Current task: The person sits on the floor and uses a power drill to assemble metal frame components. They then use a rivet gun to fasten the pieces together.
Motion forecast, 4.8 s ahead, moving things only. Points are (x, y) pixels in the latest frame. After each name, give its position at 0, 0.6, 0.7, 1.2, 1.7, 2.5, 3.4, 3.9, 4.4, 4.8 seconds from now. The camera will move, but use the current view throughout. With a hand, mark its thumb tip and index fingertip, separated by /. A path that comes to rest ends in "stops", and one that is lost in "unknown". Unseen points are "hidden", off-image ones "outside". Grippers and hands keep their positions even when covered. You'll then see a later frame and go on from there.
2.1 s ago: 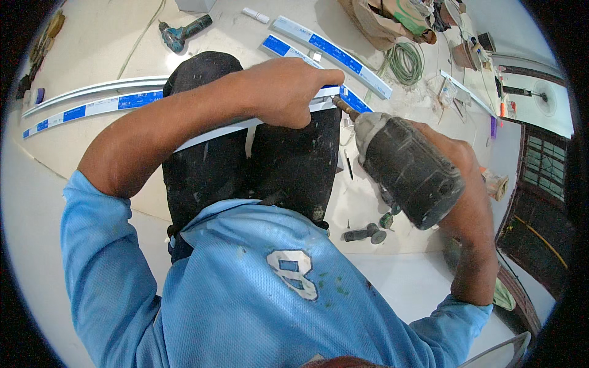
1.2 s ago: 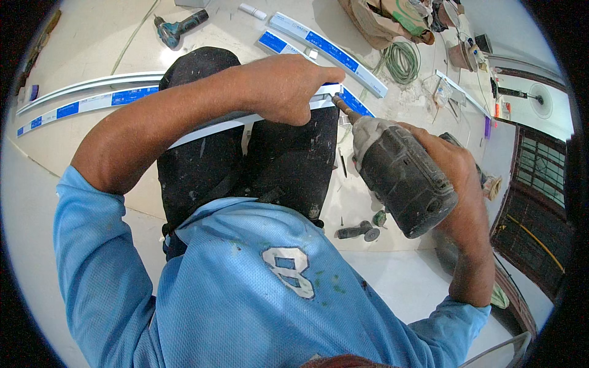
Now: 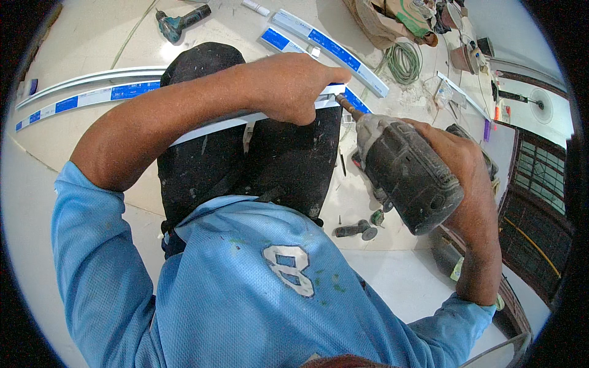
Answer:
black and grey cordless impact driver: (407, 170) (407, 165) (407, 166) (409, 166) (419, 156) (413, 191) (314, 183) stops
aluminium frame profile with blue film: (241, 120) (241, 120) (242, 120) (243, 120) (246, 119) (242, 114) (231, 121) (224, 122) (226, 131) (230, 126)
small metal driver bit: (340, 220) (340, 220) (340, 220) (340, 220) (340, 220) (340, 220) (340, 220) (340, 220) (343, 209) (342, 164)
left hand: (300, 106)/(333, 82) (299, 108)/(331, 82) (299, 108)/(333, 83) (302, 107)/(338, 80) (303, 108)/(337, 83) (295, 108)/(332, 88) (262, 101)/(302, 81) (254, 93)/(295, 75) (258, 98)/(304, 80) (260, 100)/(305, 81)
right hand: (401, 175)/(402, 128) (403, 168)/(399, 125) (404, 167)/(400, 124) (409, 167)/(401, 123) (411, 178)/(406, 128) (390, 216)/(410, 176) (318, 171)/(320, 172) (339, 169)/(336, 173) (333, 207)/(335, 208) (335, 158)/(333, 160)

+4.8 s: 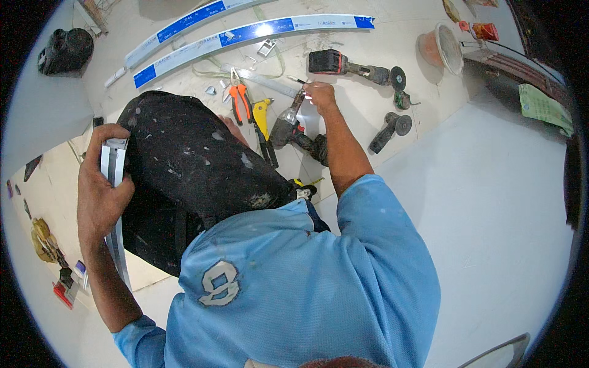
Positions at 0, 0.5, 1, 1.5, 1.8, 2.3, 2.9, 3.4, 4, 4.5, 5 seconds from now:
black and grey cordless impact driver: (292, 133) (292, 133) (290, 128) (286, 117) (312, 190) (195, 265) (160, 278) (146, 294) (135, 291) (127, 292) (125, 292)
aluminium frame profile with blue film: (115, 230) (116, 233) (118, 232) (131, 204) (137, 200) (139, 194) (142, 191) stops
small metal driver bit: (305, 88) (302, 90) (304, 84) (242, 12) (153, 94) (104, 179) (97, 196) (86, 229) (86, 232) (82, 237) (82, 236)
left hand: (119, 185)/(122, 135) (121, 187)/(123, 137) (127, 182)/(128, 133) (139, 163)/(139, 118) (143, 151)/(137, 106) (143, 153)/(136, 108) (144, 148)/(139, 100) (146, 145)/(139, 95) (146, 143)/(140, 93) (143, 147)/(139, 96) (144, 147)/(137, 98)
right hand: (302, 85)/(303, 88) (301, 88)/(301, 90) (294, 142)/(302, 121) (304, 114)/(314, 77) (321, 163)/(319, 106) (295, 194)/(272, 131) (281, 200)/(238, 153) (246, 203)/(172, 133) (239, 210)/(166, 135) (214, 215)/(155, 123) (214, 219)/(154, 110)

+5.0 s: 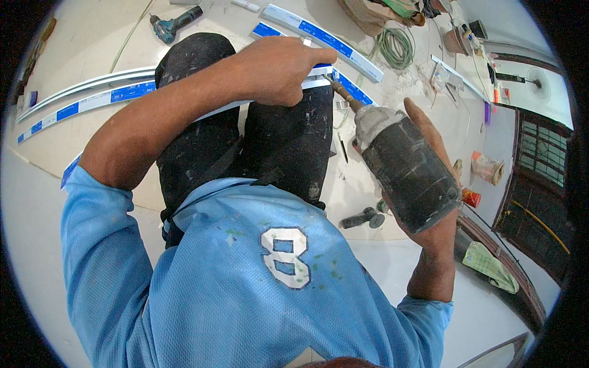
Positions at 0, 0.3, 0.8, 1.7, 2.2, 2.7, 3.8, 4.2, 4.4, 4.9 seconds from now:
black and grey cordless impact driver: (405, 167) (408, 180) (422, 194) (414, 187) (434, 199) (342, 178) (329, 182) (329, 182) (329, 180) (325, 185)
aluminium frame profile with blue film: (237, 103) (236, 104) (234, 102) (234, 104) (221, 98) (221, 96) (220, 89) (213, 88) (215, 92) (222, 94)
small metal driver bit: (328, 79) (329, 81) (333, 82) (331, 82) (382, 99) (361, 168) (340, 164) stops
left hand: (287, 83)/(326, 59) (286, 84)/(324, 60) (286, 81)/(324, 59) (287, 82)/(323, 61) (276, 84)/(308, 64) (273, 85)/(309, 66) (249, 75)/(291, 56) (240, 72)/(282, 53) (242, 73)/(283, 54) (246, 74)/(291, 54)
right hand: (371, 179)/(401, 111) (374, 186)/(405, 118) (366, 197)/(402, 132) (366, 191)/(399, 131) (364, 202)/(409, 154) (323, 194)/(347, 176) (307, 190)/(323, 175) (305, 189)/(321, 174) (307, 182)/(320, 174) (338, 158)/(334, 161)

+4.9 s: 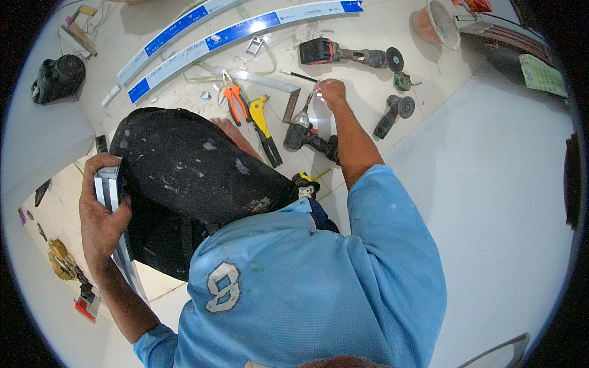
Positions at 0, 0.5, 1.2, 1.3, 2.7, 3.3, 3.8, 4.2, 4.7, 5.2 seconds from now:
small metal driver bit: (317, 86) (311, 73) (298, 69) (298, 69) (298, 66) (264, 87) (219, 97) (206, 101) (202, 101) (210, 99)
left hand: (120, 205)/(113, 160) (123, 205)/(118, 159) (128, 208)/(122, 162) (128, 208)/(122, 162) (129, 207)/(122, 160) (134, 200)/(127, 157) (134, 202)/(127, 158) (136, 204)/(128, 155) (134, 204)/(128, 156) (130, 203)/(126, 155)
right hand: (312, 81)/(313, 87) (316, 66)/(310, 69) (309, 63)/(300, 65) (309, 63)/(300, 66) (310, 61)/(298, 63) (273, 76)/(262, 77) (226, 83)/(219, 89) (215, 88)/(206, 94) (211, 89)/(202, 97) (218, 90)/(211, 95)

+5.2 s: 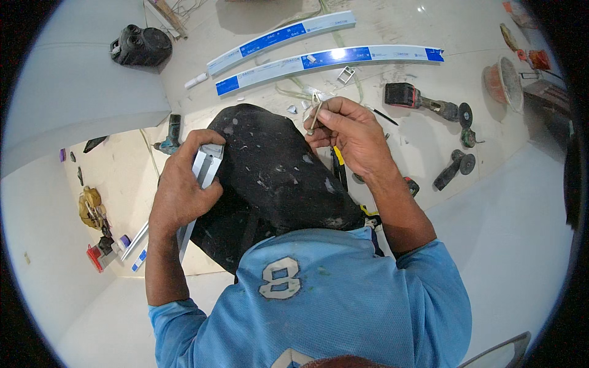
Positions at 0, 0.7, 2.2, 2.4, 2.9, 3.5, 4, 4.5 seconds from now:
aluminium frame profile with blue film: (189, 225) (191, 225) (193, 224) (196, 226) (230, 162) (169, 213) (163, 220) (162, 222)
small metal driver bit: (315, 118) (315, 119) (307, 130) (300, 130) (301, 133) (169, 203) (149, 215) (150, 222)
left hand: (210, 185)/(219, 141) (212, 184)/(221, 138) (217, 178)/(225, 133) (219, 178)/(222, 136) (228, 178)/(226, 136) (187, 237)/(188, 185) (178, 245)/(173, 190) (175, 248)/(174, 197)
right hand: (324, 112)/(316, 114) (324, 114)/(314, 115) (315, 128)/(311, 121) (307, 135)/(302, 118) (304, 139)/(300, 111) (179, 199)/(172, 187) (170, 213)/(159, 207) (172, 211)/(156, 211)

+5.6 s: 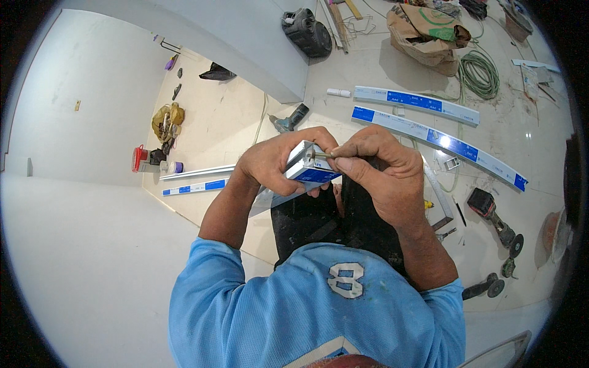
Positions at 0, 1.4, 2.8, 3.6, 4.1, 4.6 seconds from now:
aluminium frame profile with blue film: (304, 167) (308, 168) (342, 184) (335, 190) (336, 182) (332, 181)
small metal driver bit: (323, 155) (325, 155) (431, 212) stops
left hand: (296, 191)/(335, 154) (305, 192)/(340, 155) (333, 197)/(364, 174) (325, 202)/(355, 179) (329, 193)/(358, 171) (329, 191)/(358, 168)
right hand: (340, 165)/(340, 158) (342, 163)/(342, 154) (428, 216)/(431, 219) (406, 171)/(406, 172) (459, 222)/(459, 221) (436, 208)/(437, 209)

